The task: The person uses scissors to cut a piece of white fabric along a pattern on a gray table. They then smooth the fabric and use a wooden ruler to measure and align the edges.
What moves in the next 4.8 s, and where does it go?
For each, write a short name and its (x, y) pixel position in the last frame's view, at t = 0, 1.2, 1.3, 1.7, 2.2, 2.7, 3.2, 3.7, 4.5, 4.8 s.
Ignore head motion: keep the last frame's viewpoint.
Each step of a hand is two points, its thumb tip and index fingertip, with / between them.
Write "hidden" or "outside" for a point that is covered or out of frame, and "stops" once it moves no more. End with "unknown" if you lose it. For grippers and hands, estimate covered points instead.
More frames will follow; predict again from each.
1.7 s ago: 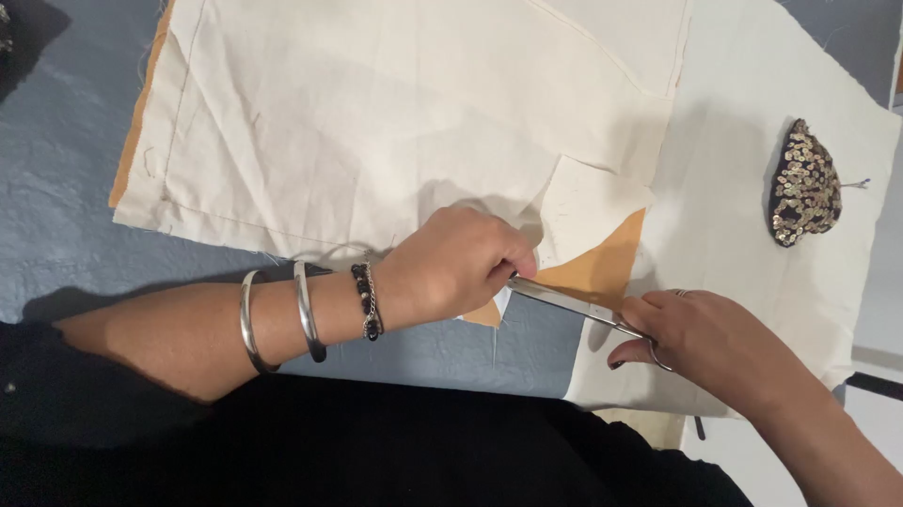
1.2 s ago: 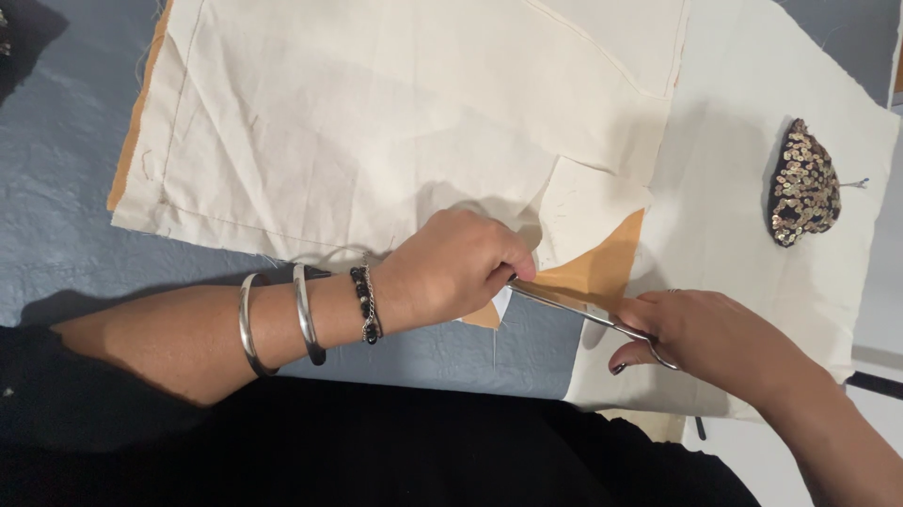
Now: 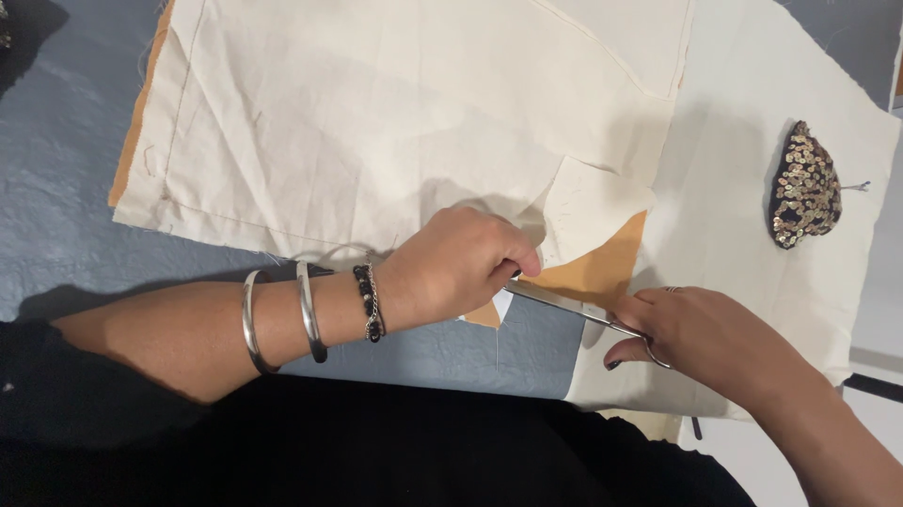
metal scissors: (595, 314) (592, 313) (592, 316) (538, 352) (516, 332) (565, 331) (585, 316) (582, 313) stops
left hand: (511, 257)/(530, 277) (505, 256)/(523, 277) (506, 257)/(523, 278) (505, 269)/(521, 252) (511, 254)/(515, 243) (484, 270)/(514, 284) (484, 264)/(515, 282) (477, 267)/(513, 281) (484, 271)/(518, 279) (477, 265)/(515, 280)
right hand: (606, 355)/(646, 330) (606, 349)/(626, 322) (606, 358)/(618, 327) (541, 377)/(520, 308) (531, 383)/(496, 292) (584, 389)/(595, 335) (598, 366)/(635, 340) (595, 354)/(622, 330) (594, 348)/(633, 327) (596, 348)/(620, 330)

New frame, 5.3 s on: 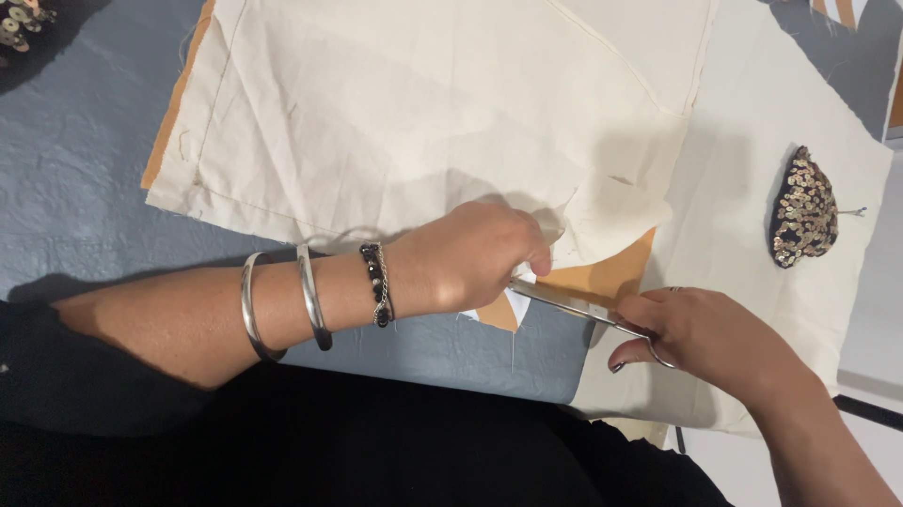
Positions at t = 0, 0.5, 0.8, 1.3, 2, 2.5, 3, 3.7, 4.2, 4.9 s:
metal scissors: (593, 314) (589, 312) (586, 311) (584, 310) (581, 308) (581, 307) (582, 308) (580, 308) (582, 309) (552, 240)
cream fabric piece: (433, 123) (433, 123) (432, 123) (436, 121) (435, 122) (435, 120) (433, 122) (434, 121) (436, 121) (465, 113)
left hand: (499, 266)/(539, 277) (502, 268)/(540, 279) (501, 267)/(538, 277) (486, 262)/(544, 276) (485, 262)/(547, 273) (487, 262)/(550, 268) (491, 259)/(549, 271) (489, 264)/(548, 270) (493, 265)/(552, 271) (486, 379)/(512, 355)
right hand: (619, 353)/(648, 335) (605, 354)/(634, 332) (604, 347)/(630, 333) (600, 357)/(633, 332) (600, 340)/(633, 329) (597, 351)/(629, 329) (603, 347)/(630, 334) (600, 345)/(636, 333) (598, 350)/(632, 331) (546, 287)/(547, 261)

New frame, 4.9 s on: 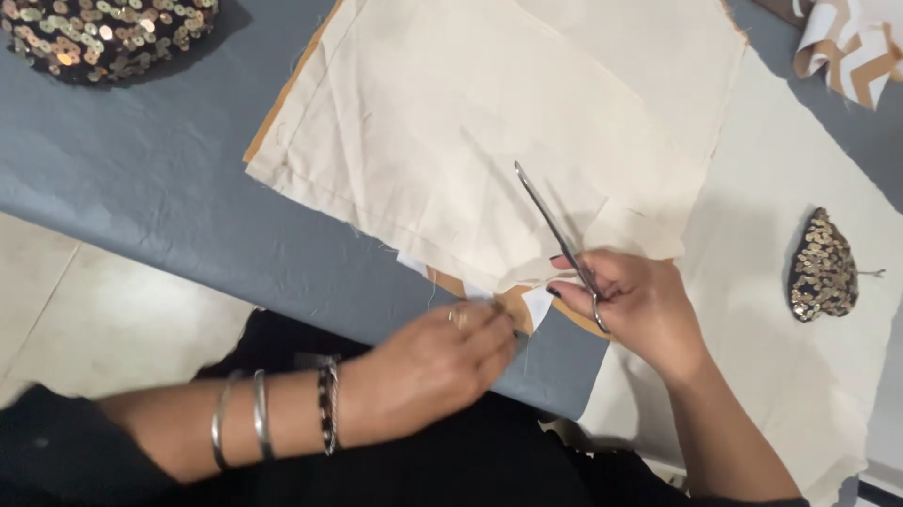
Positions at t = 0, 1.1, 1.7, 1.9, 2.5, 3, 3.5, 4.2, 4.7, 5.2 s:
metal scissors: (566, 249) (554, 218) (566, 222) (618, 317) (574, 343) (575, 340) (574, 336) (573, 334) stops
cream fabric piece: (501, 134) (514, 108) (491, 126) (478, 129) (475, 141) stops
left hand: (494, 356)/(520, 337) (485, 414)/(517, 315) (501, 271)/(478, 277) (480, 257)/(459, 263) (482, 262)/(465, 272) (488, 260)/(469, 271) (481, 257)/(472, 275) (483, 258)/(471, 275) (489, 259)/(479, 271) (493, 256)/(479, 271)
right hand: (556, 290)/(559, 268) (557, 254)/(577, 272) (554, 259)/(564, 243) (586, 401)/(616, 335) (580, 400)/(627, 382) (579, 390)/(626, 374) (582, 382)/(631, 371) (577, 384)/(616, 367) (581, 388)/(621, 366) (583, 368)/(617, 353)

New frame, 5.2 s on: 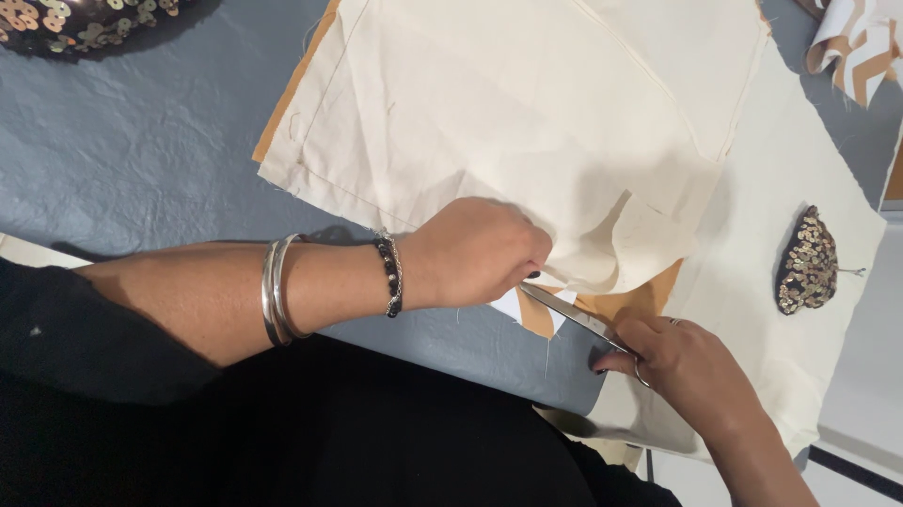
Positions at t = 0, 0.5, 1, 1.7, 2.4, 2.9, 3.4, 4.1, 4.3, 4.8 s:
metal scissors: (588, 324) (588, 321) (589, 322) (587, 321) (587, 321) (583, 314) (581, 313) (579, 316) (577, 311) (575, 309)
left hand: (526, 258)/(510, 273) (526, 259)/(513, 273) (528, 256)/(514, 273) (527, 258)/(517, 274) (506, 247)/(519, 264) (514, 252)/(532, 261) (506, 249)/(522, 255) (489, 252)/(529, 273) stops

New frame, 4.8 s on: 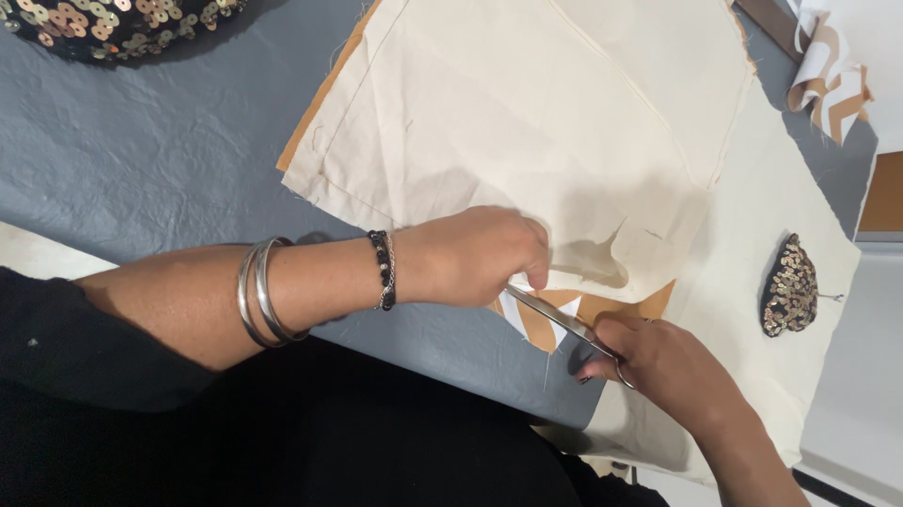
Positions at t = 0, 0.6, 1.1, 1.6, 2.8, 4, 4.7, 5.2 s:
metal scissors: (573, 325) (570, 320) (569, 319) (569, 321) (569, 319) (566, 317) (564, 315) (544, 262)
cream fabric piece: (519, 151) (522, 151) (521, 150) (521, 148) (520, 149) (520, 148) (522, 142) (546, 139)
left hand: (497, 268)/(536, 290) (495, 267)/(525, 297) (494, 265)/(525, 287) (482, 262)/(527, 281) (484, 260)/(528, 277) (488, 256)/(532, 274) (481, 258)/(531, 273) (478, 272)/(483, 289)
right hand: (582, 372)/(619, 359) (578, 358)/(621, 348) (580, 360)/(622, 350) (579, 368)/(620, 356) (579, 366)/(614, 356) (574, 359)/(616, 348) (572, 356)/(613, 343) (542, 302)/(560, 284)

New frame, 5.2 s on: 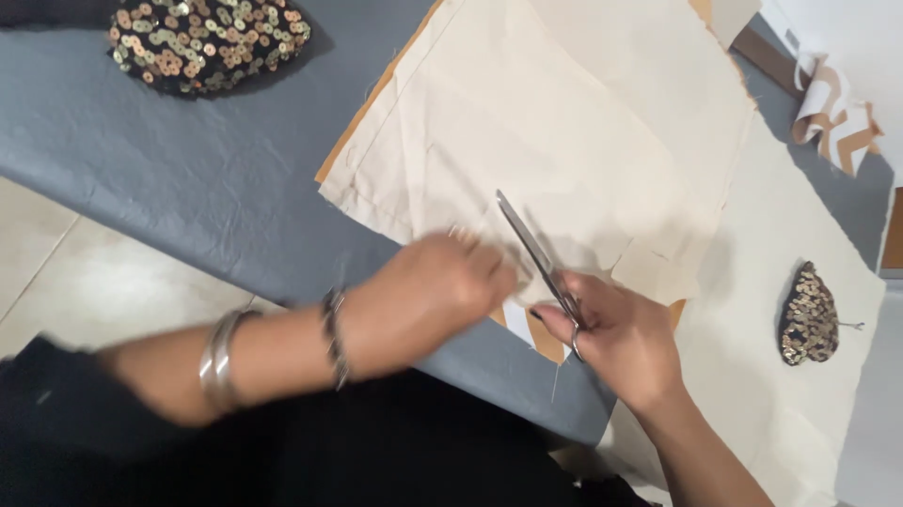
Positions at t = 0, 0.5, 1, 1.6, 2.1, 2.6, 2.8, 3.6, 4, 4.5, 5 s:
metal scissors: (545, 273) (511, 291) (516, 284) (527, 249) (577, 282) (564, 351) (565, 349) (563, 346) (563, 345) (558, 336) (560, 338)
cream fabric piece: (543, 162) (543, 157) (543, 161) (558, 162) (540, 162) (521, 167) stops
left hand: (481, 277)/(485, 292) (505, 420)/(509, 330) (506, 417)/(508, 323) (514, 413)/(516, 325) (497, 276)/(494, 280) (476, 259)/(467, 271) (475, 258)/(468, 271) (482, 257)/(478, 276) (483, 259)/(480, 277) (480, 256)/(470, 272) (475, 255)/(468, 266)
right hand: (543, 311)/(559, 294) (528, 325)/(531, 293) (571, 328)/(545, 316) (572, 302)/(567, 308) (561, 330)/(598, 310) (567, 408)/(600, 389) (562, 400)/(594, 383) (566, 394)/(595, 383) (565, 401)/(599, 376) (559, 382)/(601, 363) (564, 393)/(602, 368)

